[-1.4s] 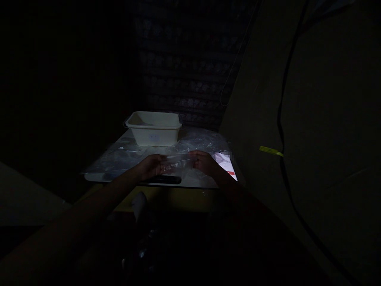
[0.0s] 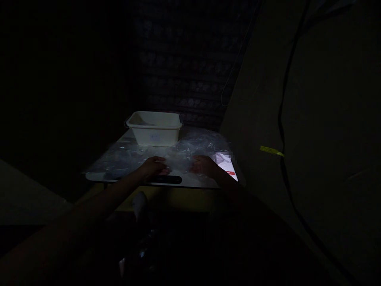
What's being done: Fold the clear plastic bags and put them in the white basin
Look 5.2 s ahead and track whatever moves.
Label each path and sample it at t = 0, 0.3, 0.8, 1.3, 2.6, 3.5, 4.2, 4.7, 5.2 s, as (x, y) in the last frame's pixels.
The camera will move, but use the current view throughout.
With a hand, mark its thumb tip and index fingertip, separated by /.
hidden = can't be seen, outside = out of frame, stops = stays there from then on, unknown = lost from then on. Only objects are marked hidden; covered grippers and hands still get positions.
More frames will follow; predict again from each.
left hand: (166, 167)/(165, 160) (167, 166)/(165, 160) (165, 166)/(165, 161) (163, 159)/(166, 153) (180, 183)/(181, 180) (176, 176)/(174, 164) (173, 173)/(177, 167) (180, 188)/(183, 170) (181, 187)/(186, 185)
right hand: (195, 158)/(192, 157) (190, 168)/(192, 156) (192, 166)/(190, 162) (193, 173)/(187, 165) (193, 179)/(183, 178) (193, 185)/(182, 179) (193, 185)/(181, 179) (196, 181)/(184, 173) (198, 176)/(187, 170)

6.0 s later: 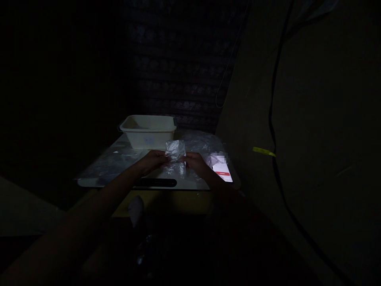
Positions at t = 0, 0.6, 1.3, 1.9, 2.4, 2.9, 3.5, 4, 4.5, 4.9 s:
left hand: (173, 159)/(170, 161) (172, 157)/(172, 159) (169, 158)/(171, 156) (167, 158)/(170, 156) (171, 159)/(171, 157) (170, 148)/(168, 156) (170, 146)/(173, 153) (174, 146)/(177, 151) (169, 144)/(172, 150) (160, 143)/(167, 150)
right hand: (181, 158)/(184, 163) (179, 158)/(180, 161) (179, 159)/(179, 159) (177, 159)/(178, 161) (178, 155)/(180, 161) (183, 148)/(182, 155) (186, 147)/(183, 155) (188, 147)/(185, 150) unknown

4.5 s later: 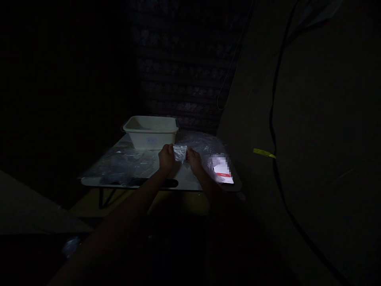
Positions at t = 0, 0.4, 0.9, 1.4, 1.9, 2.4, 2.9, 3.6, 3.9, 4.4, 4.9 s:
clear plastic bag: (180, 153) (176, 152) (176, 162) (178, 160) (179, 163) (178, 165) (177, 164) (168, 145) (164, 137) (165, 145) (159, 141)
left hand: (172, 145)/(174, 151) (163, 144)/(169, 150) (175, 155)/(174, 154) (175, 153)/(174, 153) (178, 156)/(176, 158) (176, 158)/(173, 159) (152, 143)/(151, 133) (145, 150)/(147, 150) (146, 156)/(147, 156) (145, 156)/(147, 158) (145, 150)/(148, 148)

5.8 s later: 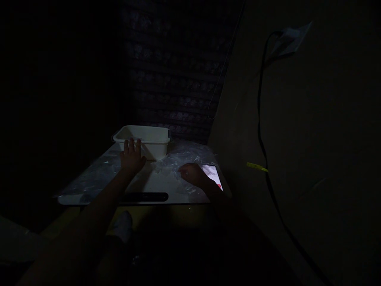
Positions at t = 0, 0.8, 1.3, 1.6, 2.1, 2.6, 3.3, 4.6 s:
clear plastic bag: (184, 161) (180, 168) (189, 175) (189, 181) (183, 179) (183, 174) (149, 174) (163, 178)
left hand: (146, 157)/(139, 140) (168, 173)/(171, 161) (179, 190)/(183, 184) (180, 177)/(182, 178) (172, 161)/(172, 158) (170, 162)/(170, 163) (129, 154)/(129, 154) (148, 158)/(147, 160)
right hand: (183, 173)/(178, 173) (189, 174)/(188, 175) (197, 175)/(195, 177) (189, 186)/(190, 178) (197, 163)/(195, 162) (197, 155)/(196, 156) (168, 160)/(170, 163) (181, 156)/(184, 161)

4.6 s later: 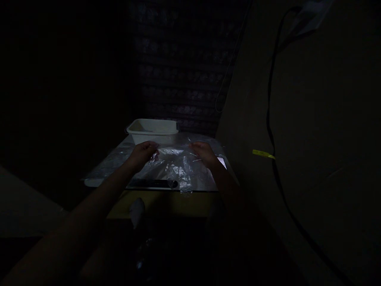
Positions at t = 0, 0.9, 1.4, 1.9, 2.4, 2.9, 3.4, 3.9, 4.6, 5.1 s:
clear plastic bag: (173, 166) (168, 175) (173, 173) (177, 149) (167, 172) (165, 173) (167, 173) (164, 171) (164, 174) (162, 174)
left hand: (159, 146)/(158, 149) (162, 163)/(157, 164) (164, 156)/(163, 158) (154, 138)/(157, 135) (152, 174)/(155, 174) (155, 159)/(154, 156) (164, 163)/(158, 153) (164, 164)/(160, 148) (156, 163)/(153, 152) (151, 161)/(152, 150)
right hand: (190, 145)/(192, 150) (183, 165)/(185, 166) (190, 157)/(190, 160) (197, 140)/(193, 140) (185, 181)/(180, 182) (185, 175)/(177, 173) (177, 165)/(171, 162) (171, 155)/(169, 148) (181, 158)/(183, 157) (180, 158)/(177, 153)

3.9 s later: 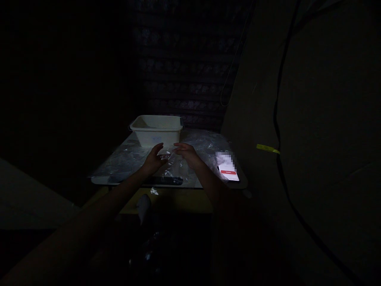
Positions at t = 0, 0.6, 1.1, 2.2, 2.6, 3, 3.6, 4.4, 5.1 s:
left hand: (168, 161)/(164, 145) (160, 160)/(157, 148) (155, 158)/(156, 147) (150, 154)/(147, 143) (150, 152)/(150, 146) (150, 150)/(157, 154) (152, 151)/(160, 157) (152, 153)/(159, 159) (159, 158)/(163, 169)
right hand: (176, 151)/(173, 145) (186, 154)/(187, 153) (184, 155)/(181, 149) (172, 169)/(166, 170) (172, 171)/(165, 170) (171, 175)/(163, 172) (173, 174)/(165, 172) (171, 173)/(164, 172) (179, 165)/(170, 164)

